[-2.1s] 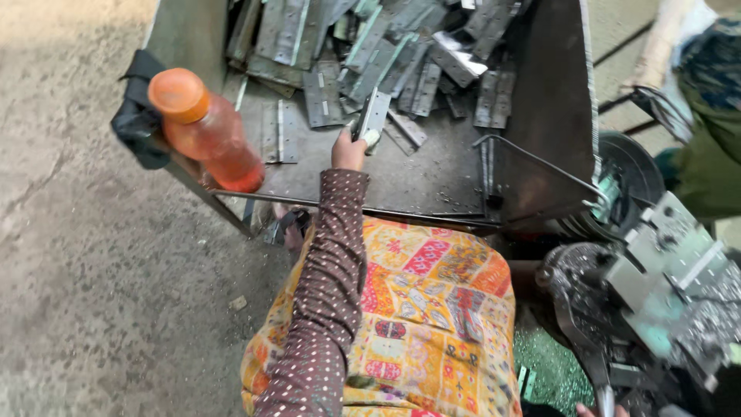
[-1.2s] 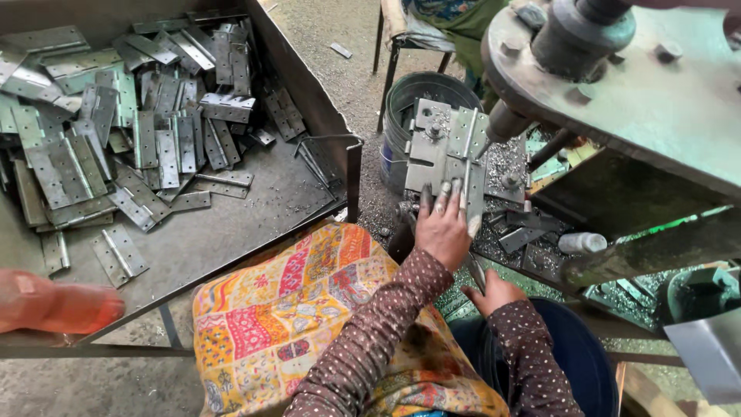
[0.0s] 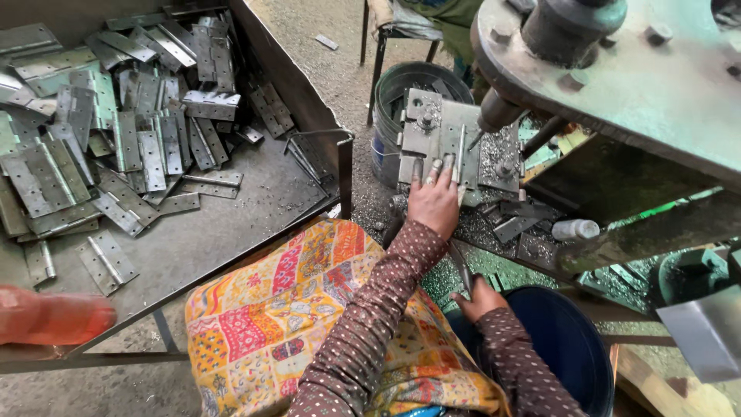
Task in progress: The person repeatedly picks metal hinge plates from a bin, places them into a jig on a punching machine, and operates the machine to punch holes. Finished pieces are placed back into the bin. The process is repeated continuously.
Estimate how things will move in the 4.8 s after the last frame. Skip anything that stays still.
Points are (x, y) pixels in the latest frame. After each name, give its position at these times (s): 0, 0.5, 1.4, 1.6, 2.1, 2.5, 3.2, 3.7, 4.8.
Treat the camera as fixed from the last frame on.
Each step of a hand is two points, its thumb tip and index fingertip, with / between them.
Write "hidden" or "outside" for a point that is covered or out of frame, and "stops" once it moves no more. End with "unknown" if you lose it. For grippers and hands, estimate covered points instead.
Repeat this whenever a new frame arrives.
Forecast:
metal hinge plate: (459, 147) (460, 124) (459, 125) (458, 168) (483, 173) (449, 158) (457, 169) (457, 149) (459, 139)
metal machine lever handle: (463, 271) (464, 259) (473, 261) (474, 261) (482, 265) (482, 266) (458, 278) (470, 255) (460, 276)
left hand: (453, 186)/(452, 177) (453, 176)/(450, 173) (450, 170)/(450, 169) (451, 213)/(453, 193) (494, 187)/(484, 179) (440, 170)/(433, 155) (453, 190)/(446, 181) (454, 175)/(450, 165) (456, 179)/(454, 165)
right hand: (456, 290)/(478, 279) (453, 288)/(475, 282) (466, 275)/(485, 267) (482, 256)/(499, 244) (493, 256)/(513, 243) (490, 260)/(508, 249) (452, 289)/(471, 275) (460, 277)/(481, 267) (453, 294)/(473, 288)

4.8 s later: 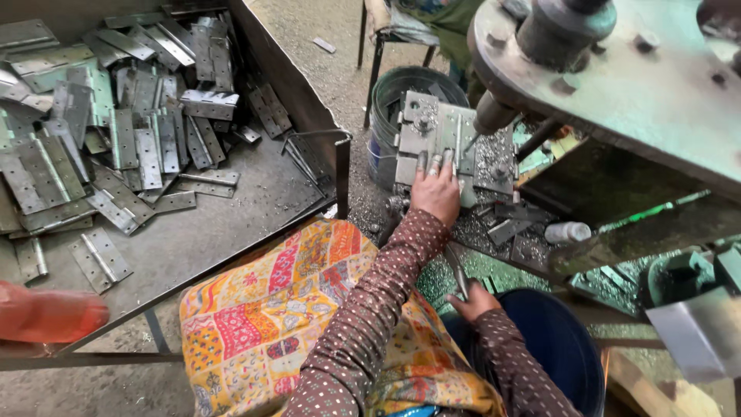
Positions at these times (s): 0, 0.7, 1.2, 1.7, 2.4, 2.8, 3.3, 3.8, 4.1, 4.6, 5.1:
metal hinge plate: (457, 139) (468, 118) (468, 118) (468, 118) (468, 118) (468, 118) (468, 118) (468, 118) hidden hidden hidden
metal hinge plate: (118, 202) (118, 202) (118, 202) (131, 204) (316, 160) (474, 162) (471, 157) (462, 148) (467, 143) (472, 131) (472, 126)
metal machine lever handle: (457, 276) (478, 267) hidden hidden (476, 242) (480, 251) (467, 265) (475, 249) (467, 265) (469, 267) (483, 256)
left hand: (454, 178)/(452, 165) (440, 182)/(441, 168) (167, 223)/(133, 226) (146, 229)/(133, 229) (296, 189)/(296, 174) (487, 195)/(485, 177) (461, 188)/(458, 175) (460, 178)/(455, 175) (460, 182)/(456, 178) (468, 168)/(464, 162) (464, 171)/(460, 167)
right hand: (451, 294)/(470, 287) (465, 295)/(494, 278) unknown

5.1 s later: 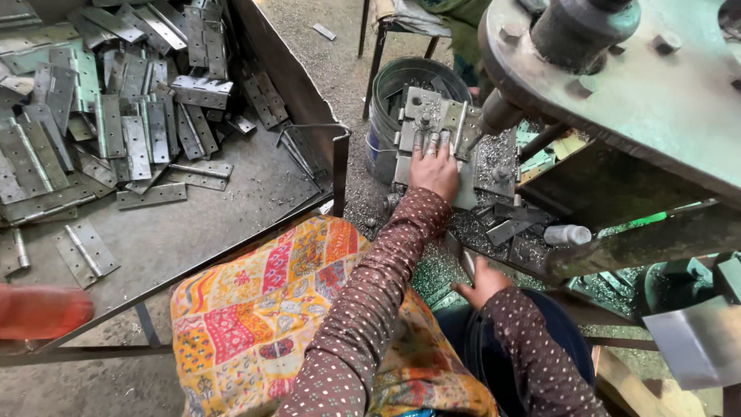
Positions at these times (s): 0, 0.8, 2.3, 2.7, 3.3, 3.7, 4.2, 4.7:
metal hinge plate: (460, 129) (453, 183) (455, 167) (458, 171) (452, 157) (462, 138) (457, 137) (459, 127)
metal machine lever handle: (465, 262) (464, 264) (455, 275) (456, 276) (450, 274) (457, 271) (450, 274) (462, 263)
left hand: (450, 175)/(446, 171) (450, 216)/(445, 204) (449, 191)/(444, 185) (452, 194)/(448, 184) (446, 192)/(441, 182) (456, 173)/(453, 163) (450, 178)/(444, 179) (452, 163)/(448, 163)
right hand: (453, 292)/(479, 274) (476, 262)/(492, 246) (454, 291)/(477, 267) (450, 293)/(469, 277) (441, 290)/(465, 270) (447, 288)/(465, 283) (445, 289)/(463, 272) (452, 282)/(474, 275)

